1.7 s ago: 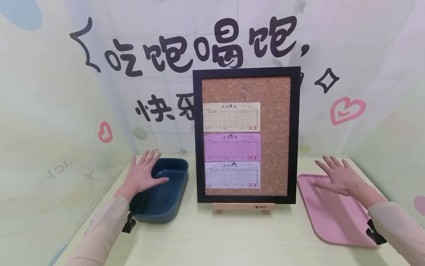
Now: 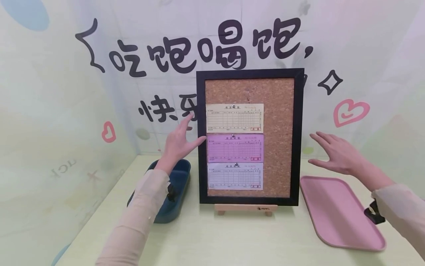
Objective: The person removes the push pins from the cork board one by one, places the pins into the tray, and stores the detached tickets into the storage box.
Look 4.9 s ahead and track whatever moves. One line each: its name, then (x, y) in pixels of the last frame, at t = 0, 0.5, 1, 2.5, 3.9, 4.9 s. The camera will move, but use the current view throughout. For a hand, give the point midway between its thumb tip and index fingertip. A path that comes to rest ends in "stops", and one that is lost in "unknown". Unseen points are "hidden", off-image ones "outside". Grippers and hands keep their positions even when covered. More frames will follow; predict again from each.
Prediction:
left hand: (194, 126) (198, 118) stops
right hand: (304, 149) (301, 143) (289, 135) (240, 111) (229, 106) (228, 106)

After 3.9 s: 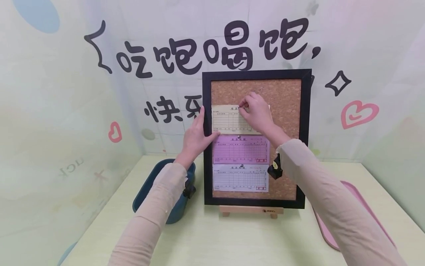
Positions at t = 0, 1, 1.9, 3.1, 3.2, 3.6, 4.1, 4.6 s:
left hand: (206, 119) (205, 119) (205, 119) (213, 111) (213, 111) (212, 111) (211, 108) (209, 108)
right hand: (235, 107) (234, 107) (236, 112) (243, 122) (243, 122) (243, 123) (244, 123) (244, 126)

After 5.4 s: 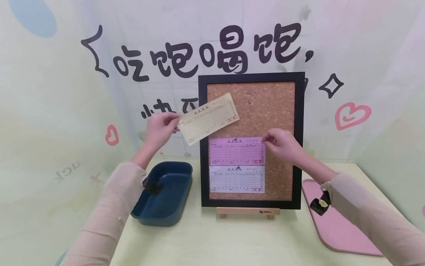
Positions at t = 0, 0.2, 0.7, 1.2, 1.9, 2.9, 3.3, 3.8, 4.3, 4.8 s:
pale yellow paper ticket: (208, 119) (197, 124) (179, 140) (159, 154) (161, 180) (172, 183) (174, 184) (176, 189) (177, 192) (178, 193)
left hand: (175, 118) (163, 125) (145, 144) (126, 161) (130, 190) (142, 194) (148, 193) (153, 197) (155, 202) (155, 204)
right hand: (257, 142) (265, 148) (285, 157) (299, 166) (311, 185) (318, 204) (320, 207) (317, 211) (318, 217) (318, 217)

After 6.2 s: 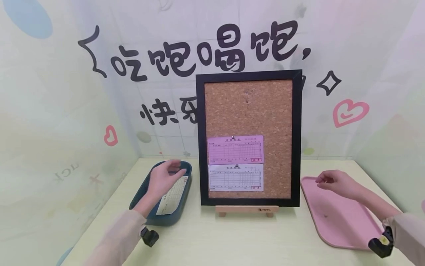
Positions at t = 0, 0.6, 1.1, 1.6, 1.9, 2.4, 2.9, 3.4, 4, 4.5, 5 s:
left hand: (178, 165) (200, 146) stops
right hand: (310, 185) (294, 168) (274, 155) (255, 151) (246, 145) (235, 139) (229, 138) (229, 137) (228, 139) (228, 139) (232, 143)

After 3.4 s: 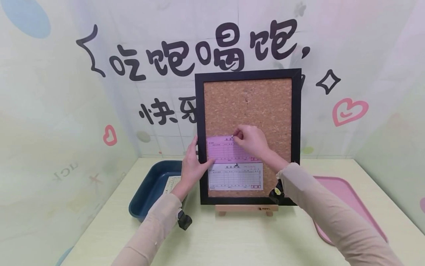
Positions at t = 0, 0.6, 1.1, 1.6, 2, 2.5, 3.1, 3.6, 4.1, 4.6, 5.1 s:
right hand: (228, 137) (227, 138) (227, 139) (232, 142) (238, 147) (241, 151) (243, 155) (242, 155) (242, 156) (243, 155) (247, 156)

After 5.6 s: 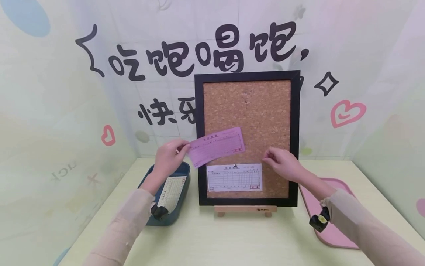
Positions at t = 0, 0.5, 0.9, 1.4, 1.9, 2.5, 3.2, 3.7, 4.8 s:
pink paper ticket: (216, 147) (188, 154) (173, 167) (168, 179) (165, 183) (161, 186) (168, 192) (170, 196) (169, 198)
left hand: (185, 145) (156, 158) (142, 174) (138, 186) (136, 192) (136, 194) (148, 195) (152, 201) (154, 197)
right hand: (258, 161) (281, 169) (295, 175) (306, 185) (318, 198) (321, 215) (319, 220) (317, 220) (321, 211)

